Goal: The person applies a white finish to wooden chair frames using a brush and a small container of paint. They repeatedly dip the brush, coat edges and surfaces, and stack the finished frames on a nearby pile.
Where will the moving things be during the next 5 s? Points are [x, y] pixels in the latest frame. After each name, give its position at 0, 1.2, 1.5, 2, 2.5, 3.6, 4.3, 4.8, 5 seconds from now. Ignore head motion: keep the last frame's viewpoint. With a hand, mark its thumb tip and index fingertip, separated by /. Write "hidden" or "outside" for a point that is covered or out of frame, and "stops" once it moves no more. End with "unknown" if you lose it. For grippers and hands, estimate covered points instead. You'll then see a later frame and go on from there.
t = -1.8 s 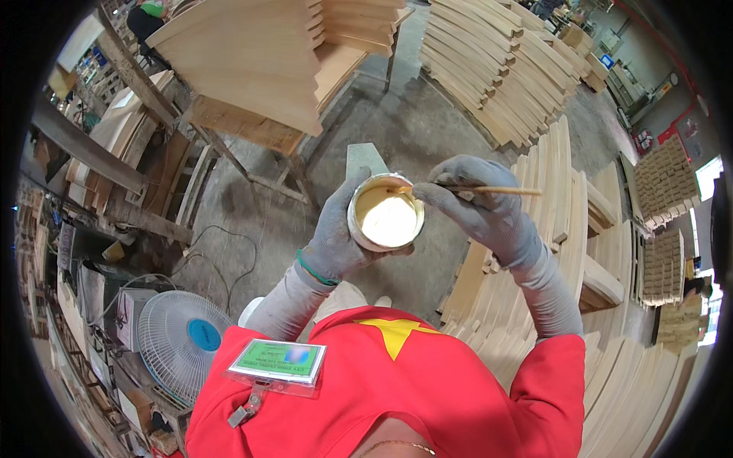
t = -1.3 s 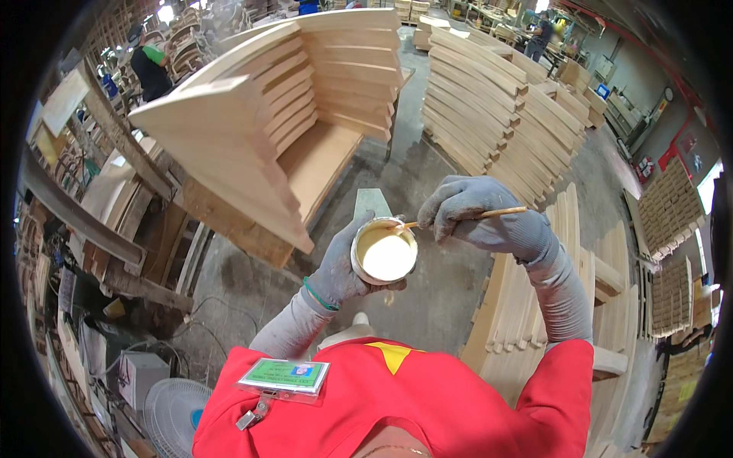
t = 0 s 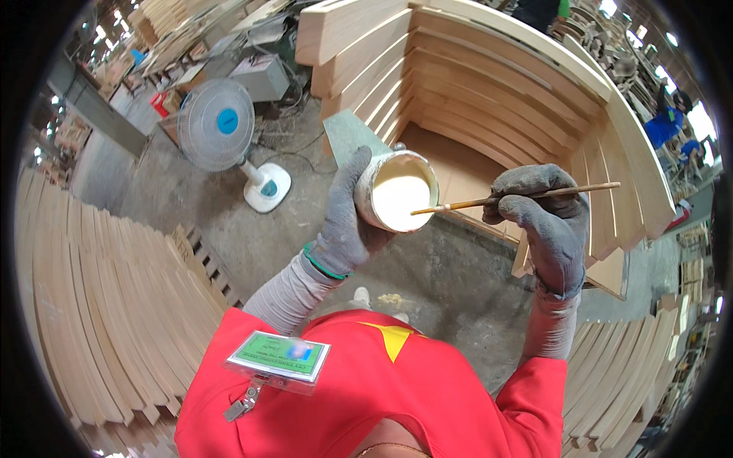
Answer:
small white paint cup: [397, 191] [309, 166] [281, 183] [270, 193] [265, 195] [254, 205] [259, 203] [268, 194] [273, 187]
thin wooden paintbrush: [515, 198] outside outside outside outside outside outside outside outside
flat metal scraper: [353, 139] [261, 142] [235, 170] [223, 185] [222, 188] [211, 198] [213, 196] [220, 182] [225, 171]
left hand: [357, 152]/[409, 156] [326, 180]/[312, 138] [248, 182]/[286, 161] [249, 192]/[277, 172] [234, 196]/[270, 174] [273, 194]/[260, 184] [227, 205]/[256, 180] [230, 194]/[266, 168] [233, 185]/[275, 160]
right hand: [508, 205]/[509, 185] outside outside outside outside outside outside outside outside

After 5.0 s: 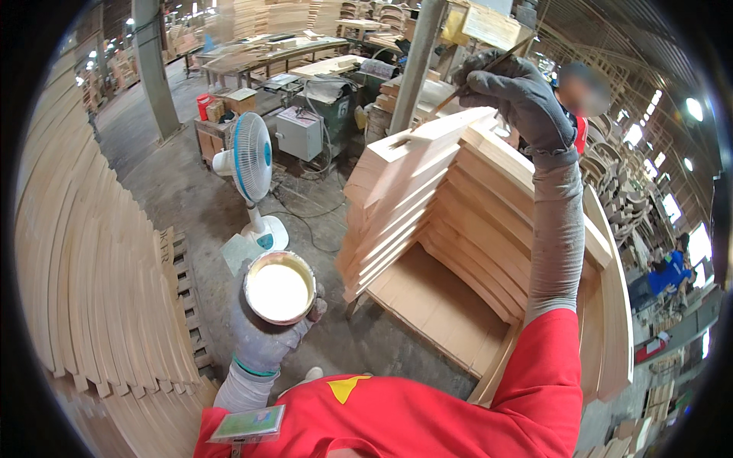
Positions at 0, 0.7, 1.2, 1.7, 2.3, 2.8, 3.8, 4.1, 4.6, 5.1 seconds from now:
small white paint cup: [279, 289] [395, 321] [490, 349] [539, 359] [561, 353] [559, 351] [569, 355] [574, 356] [578, 359] [577, 362]
thin wooden paintbrush: [467, 87] [489, 379] [528, 426] [590, 401] [583, 419] [546, 426] [586, 402] [607, 402] [585, 433] [559, 435]
flat metal scraper: [240, 253] [376, 256] [486, 289] [548, 307] [575, 298] [564, 296] [575, 309] [582, 310] [586, 305] [576, 306]
left hand: [244, 270]/[289, 264] [376, 275]/[420, 289] [483, 306]/[513, 328] [543, 320]/[561, 344] [565, 311]/[584, 333] [561, 310]/[577, 330] [577, 340]/[584, 346] [564, 385]/[590, 351] [581, 317]/[597, 341] [575, 319]/[593, 333]
right hand: [478, 74]/[461, 69] [489, 389]/[503, 373] [541, 420]/[540, 410] [592, 399]/[595, 394] [578, 417]/[589, 415] [536, 418]/[548, 416] [590, 406]/[592, 403] [611, 404]/[612, 398] [582, 428]/[593, 433] [554, 423]/[559, 425]

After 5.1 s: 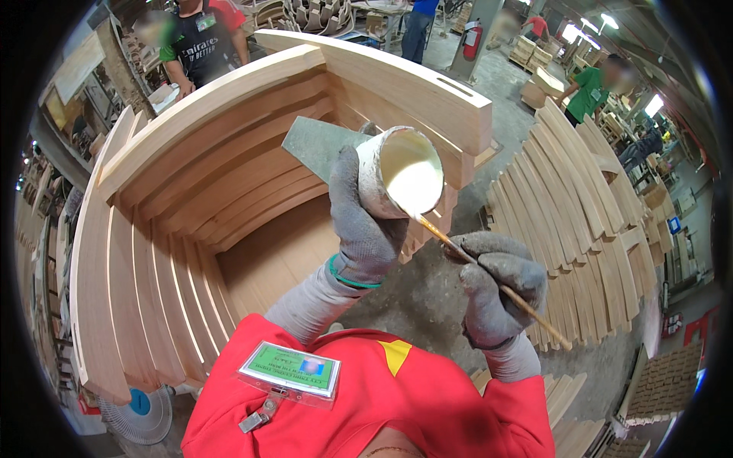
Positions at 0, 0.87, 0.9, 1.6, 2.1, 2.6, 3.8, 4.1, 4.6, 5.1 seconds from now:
small white paint cup: [401, 173] [320, 201] [319, 202] [302, 202] [290, 205] [283, 208] [285, 210] [284, 214] [280, 218] [280, 219]
thin wooden paintbrush: [487, 275] [543, 43] [543, 43] [515, 22] [486, 11] [479, 31] [563, 85] [534, 120] [538, 129] [541, 153]
flat metal scraper: [320, 144] [277, 174] [275, 176] [260, 179] [250, 184] [242, 187] [242, 185] [241, 191] stops
left hand: [333, 156]/[377, 129] [298, 183]/[334, 173] [293, 184]/[332, 174] [273, 186]/[316, 176] [261, 192]/[302, 179] [252, 195]/[294, 181] [254, 196]/[295, 182] [255, 200]/[295, 187] [247, 203]/[291, 190] [251, 205]/[297, 193]
right hand: [462, 273]/[470, 268] [533, 32]/[524, 45] [531, 32]/[522, 45] [498, 11]/[494, 27] [460, 11]/[471, 26] [457, 32]/[472, 40] [553, 96]/[552, 90] [508, 116]/[519, 101] [506, 123]/[518, 109] [532, 144]/[529, 126]

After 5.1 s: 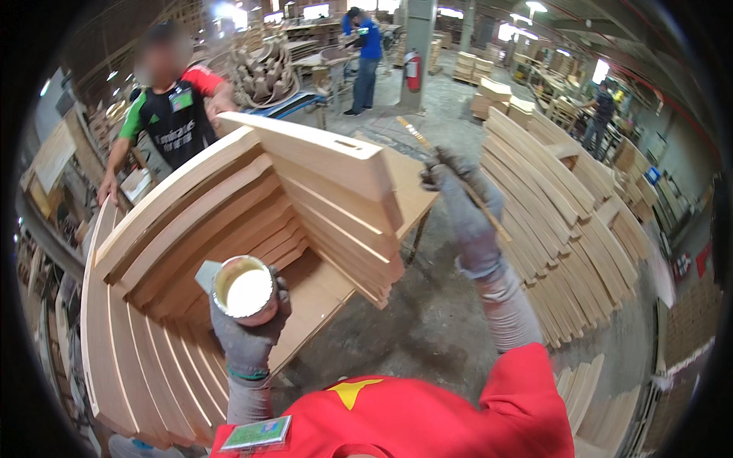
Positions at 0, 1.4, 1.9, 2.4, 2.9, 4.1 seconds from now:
small white paint cup: [246, 291] [296, 280] [308, 270] [303, 270] [287, 273] [270, 277]
thin wooden paintbrush: [455, 176] [384, 296] [375, 331] [414, 167] [420, 121] [382, 106]
flat metal scraper: [208, 276] [241, 260] [248, 256] [256, 250] [245, 254] [231, 259]
left hand: [220, 282]/[256, 266] [258, 273]/[293, 245] [258, 264]/[293, 238] [275, 257]/[302, 241] [257, 261]/[288, 250] [244, 268]/[275, 255]
right hand: [442, 172]/[437, 155] [375, 302]/[381, 288] [359, 339]/[362, 327] [416, 158]/[416, 151] [399, 119]/[409, 124] [362, 109]/[378, 123]

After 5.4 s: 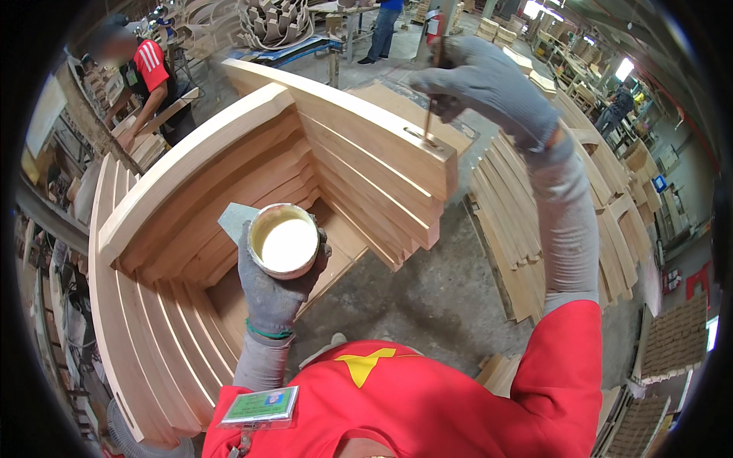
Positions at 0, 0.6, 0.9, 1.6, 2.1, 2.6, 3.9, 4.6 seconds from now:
small white paint cup: [284, 240] [298, 243] [302, 245] [314, 259] [283, 335] [247, 372] outside outside
thin wooden paintbrush: [434, 78] [527, 109] [531, 128] [459, 238] [384, 317] [369, 384] [74, 372] [68, 366]
flat metal scraper: [237, 221] [249, 221] [253, 223] [241, 239] [203, 353] [183, 401] outside outside
left hand: [251, 230]/[287, 212] [261, 230]/[304, 215] [267, 233]/[309, 217] [256, 255]/[298, 221] [225, 367]/[242, 308] [203, 414]/[201, 359] outside outside
right hand: [413, 75]/[429, 86] [510, 115]/[502, 106] [512, 128]/[509, 122] [459, 248]/[462, 224] [386, 322]/[384, 305] [365, 390]/[363, 382] unknown

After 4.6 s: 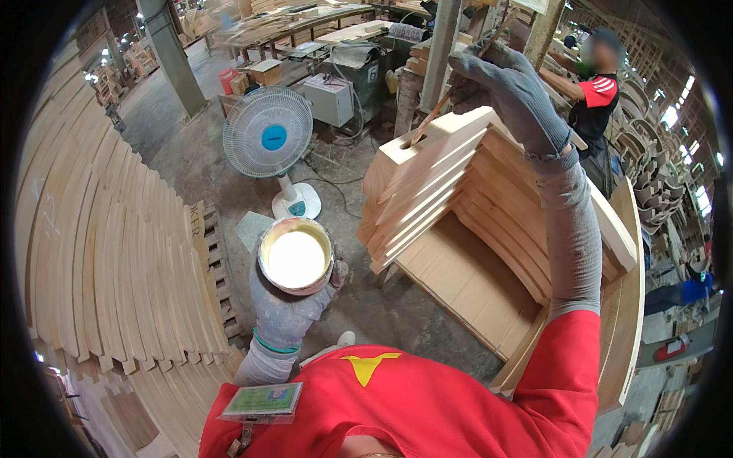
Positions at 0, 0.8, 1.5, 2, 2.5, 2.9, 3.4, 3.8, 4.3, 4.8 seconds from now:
small white paint cup: [295, 256] [282, 261] [288, 269] [433, 295] [468, 279] [467, 280] [463, 259] [459, 250] stops
thin wooden paintbrush: [460, 80] [429, 72] [469, 73] [549, 169] [534, 269] [534, 262] [505, 259] [487, 268] [499, 270] [499, 270]
flat metal scraper: [253, 230] [239, 236] [243, 243] [414, 252] [463, 247] [475, 251] [450, 236] [441, 233] stops
left hand: [269, 245]/[313, 237] [282, 255]/[290, 233] [254, 255]/[298, 244] [412, 265]/[447, 272] [460, 254]/[469, 262] [470, 260]/[475, 268] [450, 255]/[451, 253] [434, 246]/[434, 249] [477, 304]/[471, 307] [524, 308]/[514, 298]
right hand: [459, 58]/[451, 62] [416, 85]/[412, 83] [463, 77]/[454, 71] [567, 172]/[557, 160] [512, 270]/[514, 267] [517, 273]/[517, 265] [499, 271]/[502, 266] [482, 274]/[477, 274] [474, 309]/[473, 303] [489, 354]/[482, 343]

